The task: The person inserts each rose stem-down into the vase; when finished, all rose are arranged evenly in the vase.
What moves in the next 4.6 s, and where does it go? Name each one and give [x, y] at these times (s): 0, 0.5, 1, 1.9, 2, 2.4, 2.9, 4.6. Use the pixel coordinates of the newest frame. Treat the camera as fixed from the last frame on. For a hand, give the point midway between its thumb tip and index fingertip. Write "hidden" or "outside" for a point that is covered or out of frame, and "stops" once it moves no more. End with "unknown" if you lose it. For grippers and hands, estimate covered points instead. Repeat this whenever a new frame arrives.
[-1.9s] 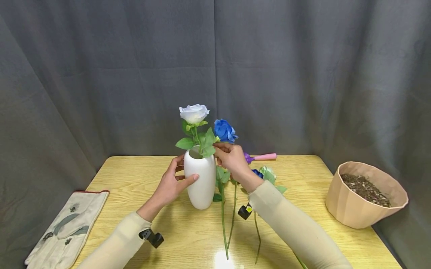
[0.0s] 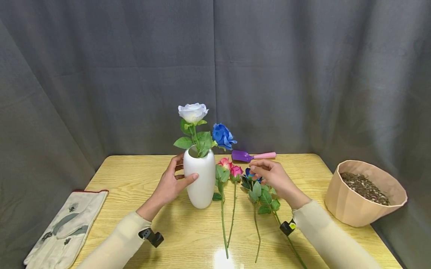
pale green-white rose: [267, 174] [267, 174] [267, 174] [267, 174] [267, 174] [267, 174] [267, 174] [277, 142]
right hand: [249, 164] [260, 173] [269, 182] [275, 201] [274, 203] [273, 207] [273, 212] [272, 178]

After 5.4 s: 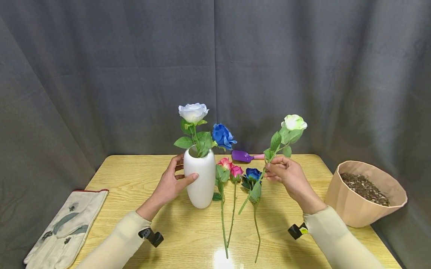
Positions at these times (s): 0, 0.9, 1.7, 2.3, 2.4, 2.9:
pale green-white rose: [294, 124] [311, 117] [321, 114] [324, 116] [324, 116] [314, 117]
right hand: [265, 163] [262, 149] [261, 136] [263, 133] [263, 132] [256, 135]

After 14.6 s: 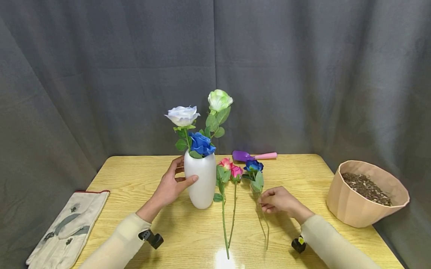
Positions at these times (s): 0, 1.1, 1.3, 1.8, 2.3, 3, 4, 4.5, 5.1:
dark blue and teal rose with brownish stem: [254, 167] [272, 126] [273, 121] [276, 112] [294, 102] [301, 96] [263, 96] stops
right hand: [257, 197] [256, 161] [255, 156] [251, 146] [253, 131] [250, 123] [225, 131] [223, 131] [222, 132]

